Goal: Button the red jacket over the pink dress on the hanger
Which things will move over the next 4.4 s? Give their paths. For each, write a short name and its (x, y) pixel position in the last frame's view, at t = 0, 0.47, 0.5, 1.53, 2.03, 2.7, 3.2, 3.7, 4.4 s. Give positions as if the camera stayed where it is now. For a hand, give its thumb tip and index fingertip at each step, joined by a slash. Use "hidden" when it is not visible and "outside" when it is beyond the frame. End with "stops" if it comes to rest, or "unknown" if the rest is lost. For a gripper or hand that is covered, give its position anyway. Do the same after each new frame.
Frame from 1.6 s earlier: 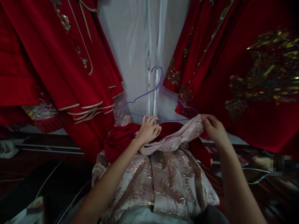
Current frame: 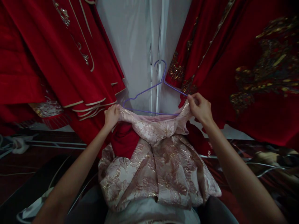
pink brocade dress: (156, 156) (155, 156) (155, 156) (157, 159) (159, 159) (162, 161) (161, 160) (156, 164) (156, 164)
small red jacket: (124, 139) (124, 139) (124, 139) (125, 137) (124, 126) (132, 124) (150, 111) (153, 113) (160, 110)
purple wire hanger: (160, 96) (161, 96) (161, 96) (161, 96) (162, 95) (161, 96) (161, 96) (163, 84) (163, 84)
left hand: (119, 105)/(120, 109) (120, 104)/(122, 109) (121, 103)/(122, 108) (129, 117)/(129, 114) (126, 94)/(127, 97) (136, 94)/(133, 92) (151, 92)/(147, 96) (148, 98)/(144, 101) (148, 99)/(146, 101)
right hand: (189, 96)/(189, 101) (189, 96)/(190, 101) (189, 97)/(189, 101) (188, 97)/(190, 102) (191, 97)/(193, 103) (187, 100)/(192, 106) (182, 95)/(188, 104) unknown

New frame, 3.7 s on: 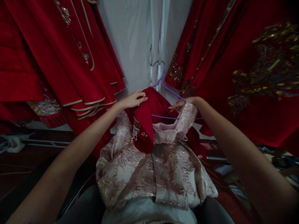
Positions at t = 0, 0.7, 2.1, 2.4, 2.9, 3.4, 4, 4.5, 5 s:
small red jacket: (152, 113) (159, 110) (162, 119) (162, 118) (163, 117) stops
left hand: (147, 99)/(143, 102) (147, 99)/(145, 101) (159, 121)/(158, 114) (158, 122)/(154, 116) (160, 122)/(161, 119) (163, 121)/(164, 119) (162, 121)/(165, 119) (163, 122)/(167, 119) (147, 125)/(142, 122)

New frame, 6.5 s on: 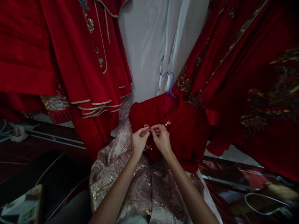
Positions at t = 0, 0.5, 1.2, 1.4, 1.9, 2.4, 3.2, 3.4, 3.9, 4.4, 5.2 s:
left hand: (149, 131)/(149, 128) (146, 142)/(145, 139) (149, 151)/(151, 150) (149, 152)/(153, 151) (153, 153)/(152, 149) (152, 153)/(152, 149) (149, 153)/(152, 148) (150, 154)/(152, 151) (151, 154)/(151, 152) (153, 155)/(150, 153) (146, 131)/(147, 131)
right hand: (154, 130)/(152, 129) (159, 138)/(157, 137) (158, 155)/(161, 152) (157, 155)/(160, 154) (155, 150)/(157, 150) (155, 151)/(156, 150) (159, 147)/(160, 149) (157, 152)/(156, 153) (157, 152)/(156, 149) (155, 153)/(155, 151) (162, 160)/(161, 158)

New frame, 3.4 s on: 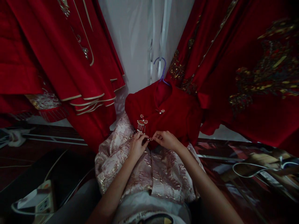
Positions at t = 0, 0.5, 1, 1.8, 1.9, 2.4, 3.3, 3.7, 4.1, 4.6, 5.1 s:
small red jacket: (163, 116) (163, 116) (163, 116) (164, 117) (164, 117) (164, 118) (168, 120) (168, 118) (169, 118) (169, 98) (160, 103)
left hand: (148, 141)/(149, 138) (149, 141)/(149, 139) (151, 141)/(148, 140) (142, 120)/(143, 120) (143, 120)/(144, 120) (145, 120)/(144, 121) (162, 113)/(162, 112) (160, 110)/(159, 112) (146, 104)/(152, 96) (126, 101)/(126, 94) (125, 101)/(127, 102)
right hand: (154, 138)/(154, 139) (155, 139)/(153, 136) (152, 140)/(152, 138) (159, 143)/(158, 142) (159, 143)/(159, 142) (158, 143)/(157, 142) (170, 150)/(167, 149) (167, 129)/(166, 129) (158, 107)/(157, 102) (176, 115)/(189, 103) (192, 107)/(192, 97)

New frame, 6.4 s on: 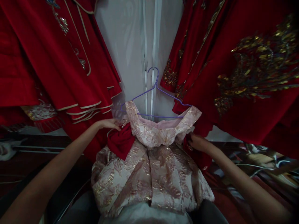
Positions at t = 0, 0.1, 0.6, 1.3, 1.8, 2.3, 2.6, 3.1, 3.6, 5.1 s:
pink brocade dress: (153, 162) (153, 162) (152, 163) (152, 170) (153, 167) (153, 166) (152, 165) (151, 162) stops
right hand: (189, 141)/(187, 140) (189, 134)/(190, 133) (193, 108)/(191, 107) (187, 128)/(184, 129) (198, 118)/(197, 118) (201, 116)/(199, 116) (186, 103)/(184, 103) (180, 102)/(180, 101) stops

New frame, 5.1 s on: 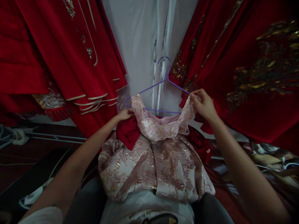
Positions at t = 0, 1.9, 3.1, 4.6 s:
pink brocade dress: (156, 152) (157, 159) stops
small red jacket: (128, 132) (160, 109) (164, 118) (164, 116)
purple wire hanger: (164, 93) (164, 82) stops
left hand: (136, 115)/(135, 114) (150, 99)/(149, 98) (156, 117)/(154, 111) (162, 115)/(162, 116)

